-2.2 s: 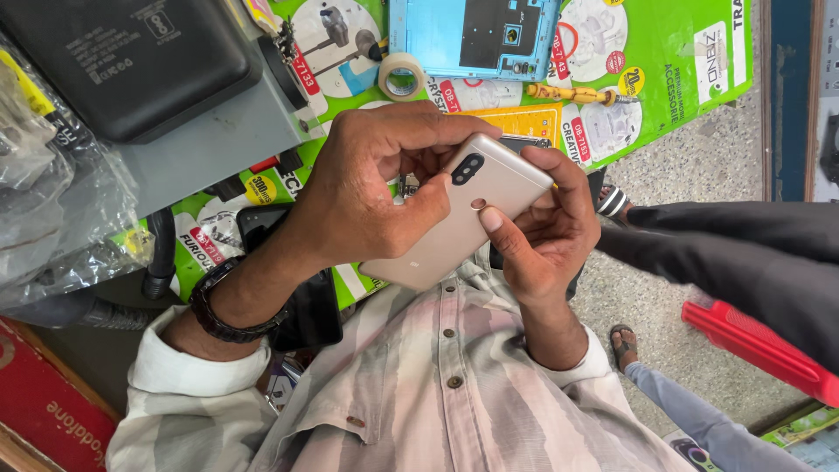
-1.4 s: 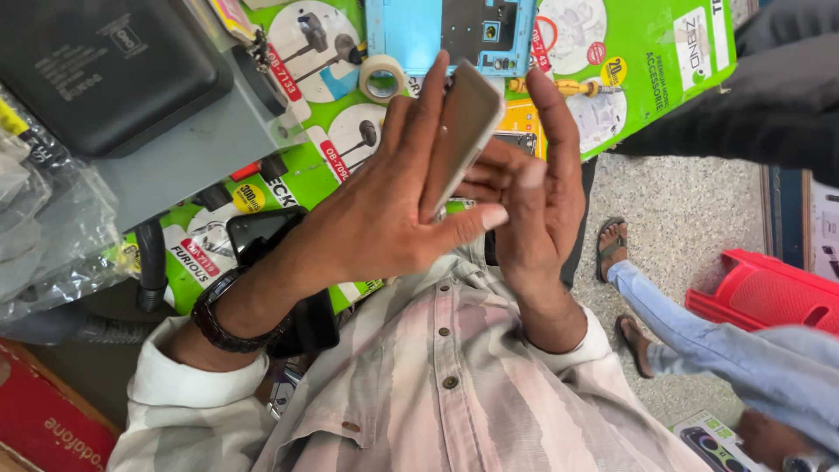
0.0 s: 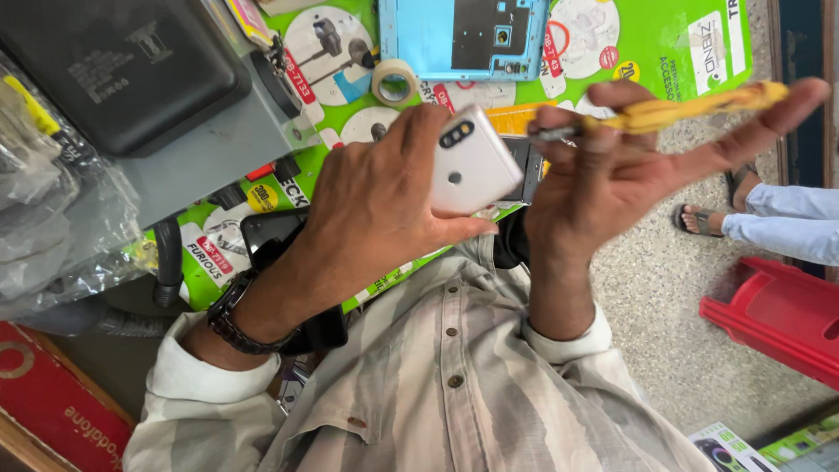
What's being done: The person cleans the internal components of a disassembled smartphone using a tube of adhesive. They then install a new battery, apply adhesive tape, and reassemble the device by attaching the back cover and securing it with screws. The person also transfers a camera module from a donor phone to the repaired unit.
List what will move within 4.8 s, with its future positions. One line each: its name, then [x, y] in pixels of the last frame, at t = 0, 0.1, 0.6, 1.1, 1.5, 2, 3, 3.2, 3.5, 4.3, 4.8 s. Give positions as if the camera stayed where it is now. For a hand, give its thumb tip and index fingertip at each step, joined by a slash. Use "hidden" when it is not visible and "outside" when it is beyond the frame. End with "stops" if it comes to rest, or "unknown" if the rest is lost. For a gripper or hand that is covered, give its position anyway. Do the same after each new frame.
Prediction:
gold phone back cover: [461, 170] [460, 176] [445, 183] [444, 183] [450, 188] [419, 188] [443, 189] [443, 185] [440, 187] [454, 170] [496, 180]
yellow screwdriver: [655, 114] [612, 115] [577, 144] [562, 157] [559, 168] [707, 153] [651, 204] [657, 198] [657, 187] [623, 136] [693, 119]
left hand: [486, 225]/[442, 113] [485, 227]/[443, 129] [478, 224]/[436, 133] [472, 225]/[436, 142] [478, 224]/[432, 149] [415, 177]/[496, 100] [388, 157]/[505, 158] [392, 155]/[503, 164] [395, 173]/[512, 120] [516, 237]/[455, 102] [502, 229]/[506, 108]
right hand: [601, 119]/[778, 123] [572, 109]/[747, 117] [531, 129]/[697, 136] [514, 140]/[660, 157] [510, 151]/[658, 175] [701, 171]/[808, 160] [622, 184]/[754, 204] [616, 180]/[757, 223] [616, 170]/[747, 188] [633, 126]/[708, 119] [667, 117]/[780, 118]

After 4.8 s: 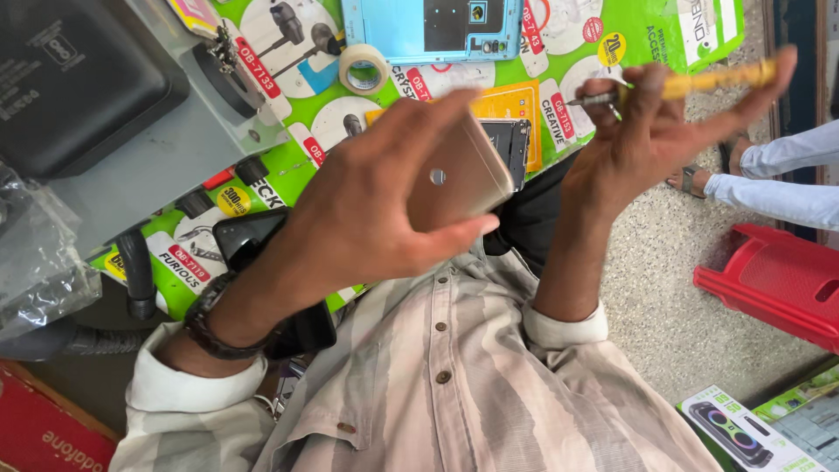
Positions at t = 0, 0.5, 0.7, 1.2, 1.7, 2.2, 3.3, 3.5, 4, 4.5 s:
gold phone back cover: [448, 181] [391, 165] [388, 141] stops
yellow screwdriver: [675, 87] [558, 29] [574, 29] [587, 144] [579, 175] [559, 205] [640, 157] [651, 154] [688, 181] [667, 179]
blue phone back cover: [433, 26] [433, 26] [445, 11] [645, 28] [627, 47] [590, 76] [478, 267] [478, 270] [474, 262] [465, 262]
small black camera lens cover: hidden hidden hidden [611, 93] [599, 120] [562, 161] hidden hidden hidden hidden
left hand: [477, 222]/[469, 91] [446, 207]/[489, 121] [460, 211]/[488, 119] [451, 159]/[448, 147] [455, 156]/[452, 146] [487, 196]/[481, 127] [470, 214]/[463, 197] [476, 224]/[462, 210] [470, 219]/[455, 213] [462, 211]/[452, 202]
right hand: [648, 86]/[767, 79] [501, 72]/[509, 50] [525, 53]/[533, 38] [635, 98]/[604, 107] [629, 123]/[593, 124] [589, 153]/[566, 168] [494, 170]/[532, 158] [502, 174]/[535, 169] [650, 183]/[818, 194] [581, 173]/[772, 196]

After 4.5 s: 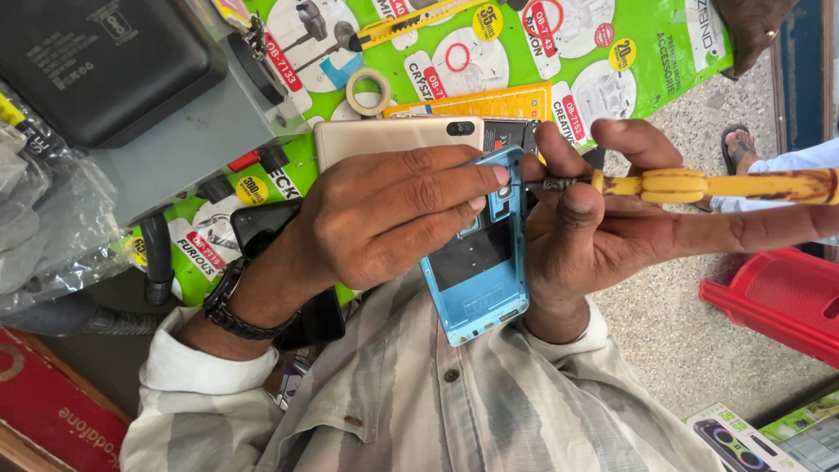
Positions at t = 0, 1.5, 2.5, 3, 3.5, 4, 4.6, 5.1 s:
yellow screwdriver: [675, 186] [642, 191] [762, 109] [644, 55] [606, 144] [618, 97] [625, 48] [639, 106]
blue phone back cover: [475, 252] [465, 245] [421, 138] [453, 53] [467, 63] [449, 81] [422, 98] [466, 82]
left hand: [472, 209]/[463, 199] [461, 200]/[455, 184] [458, 140]/[442, 113] [461, 126]/[457, 105] [474, 140]/[462, 107] [457, 144]/[454, 110] [437, 110]/[415, 99] [444, 102]/[422, 78]
right hand: [590, 177]/[781, 206] [541, 163]/[770, 206] [722, 106]/outside [609, 67]/[744, 29] [496, 141]/[512, 123] [541, 145]/[539, 142] [558, 73]/[568, 63] [573, 112]/[574, 99]

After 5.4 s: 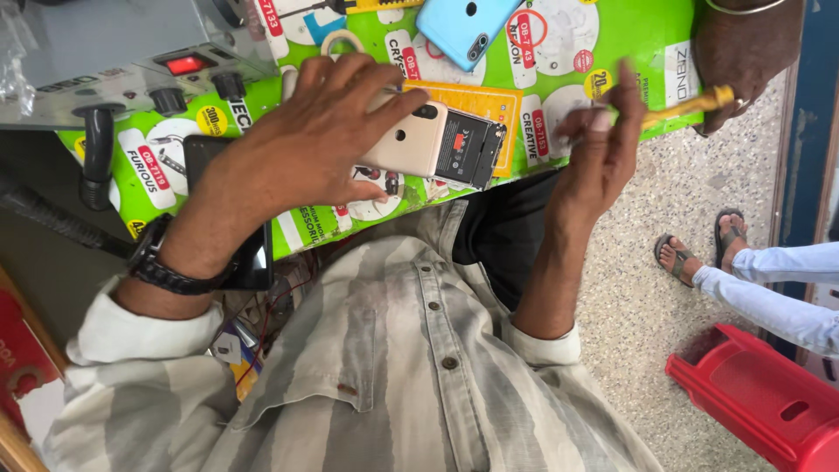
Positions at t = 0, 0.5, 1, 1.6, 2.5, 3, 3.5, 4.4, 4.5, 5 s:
gold phone back cover: [378, 134] [457, 95] outside outside [430, 41] [400, 24] [417, 39] [447, 73] [448, 78] [447, 85]
yellow screwdriver: [652, 113] [722, 100] [621, 88] [623, 39] [579, 49] [635, 43] [572, 10] [611, 16] stops
small black camera lens cover: hidden hidden hidden hidden hidden hidden hidden [521, 144] [524, 152] [509, 160]
left hand: [378, 188]/[418, 89] [402, 143]/[427, 3] outside/[434, 7] outside/[463, 34] [470, 155]/[460, 40] [470, 146]/[433, 26] [448, 140]/[452, 47] [448, 157]/[470, 77] [447, 162]/[470, 85] [457, 169]/[469, 91]
right hand: [603, 107]/[624, 76] [663, 108]/[798, 99] [553, 74]/[713, 87] [533, 42]/[782, 111] [543, 47]/[677, 63] [616, 28]/outside [566, 55]/[577, 44] [518, 151]/[533, 153] [521, 158]/[534, 162] [499, 170]/[518, 170]

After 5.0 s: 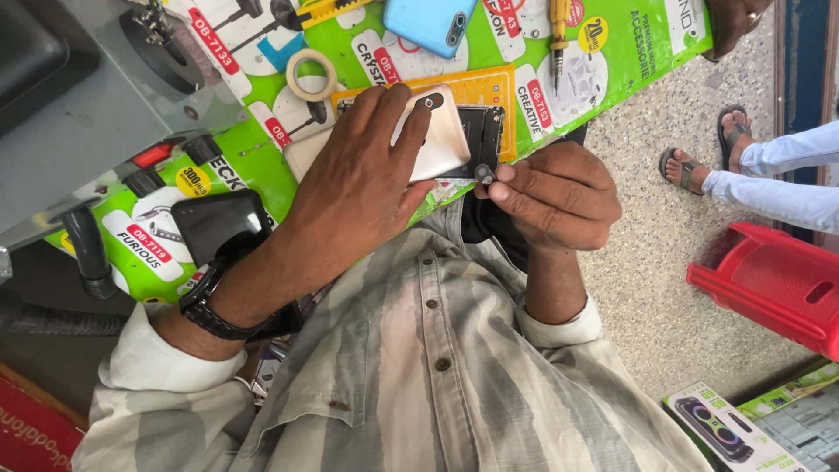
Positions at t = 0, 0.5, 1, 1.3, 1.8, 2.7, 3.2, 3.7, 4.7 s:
gold phone back cover: [391, 139] [408, 128] [408, 128] [408, 128] [408, 128] [408, 128] [408, 128] [408, 128] [375, 152]
small black camera lens cover: [484, 174] [455, 171] [441, 147] [442, 145] [440, 146] [440, 131] [440, 136] [405, 106] hidden
left hand: [432, 188]/[424, 107] [444, 176]/[438, 177] [433, 157]/[428, 157] [434, 156]/[434, 150] [431, 150]/[433, 147] [423, 138]/[429, 137] [426, 141]/[427, 141] [394, 112]/[386, 116] [399, 190]/[394, 186]
right hand: [475, 185]/[494, 186] [456, 183]/[459, 177] [438, 163]/[453, 152] [437, 156]/[455, 143] [434, 155]/[453, 142] [462, 142]/[476, 135] [549, 69]/[548, 52] [551, 54]/[548, 38] [567, 120]/[554, 121]

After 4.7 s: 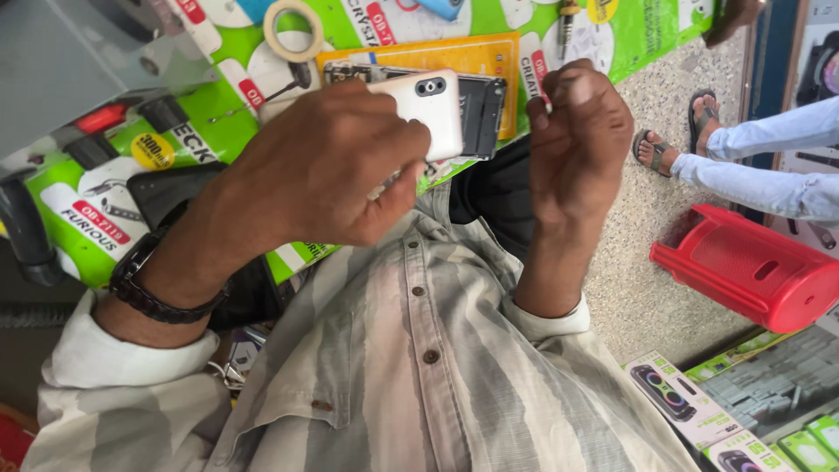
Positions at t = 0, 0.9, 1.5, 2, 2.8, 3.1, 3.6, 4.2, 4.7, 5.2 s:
gold phone back cover: [393, 115] [380, 125] [382, 117] [381, 114] [378, 107] [385, 97] [385, 90] [390, 89] [383, 90] [387, 95]
right hand: [579, 89]/[564, 90] [446, 102]/[448, 82] [433, 98]/[441, 78] [467, 93]/[466, 77] [439, 101]/[444, 82] [444, 103]/[455, 93] [440, 101]/[452, 90] [467, 80]/[481, 85] [449, 96]/[466, 76] [445, 97]/[460, 81]

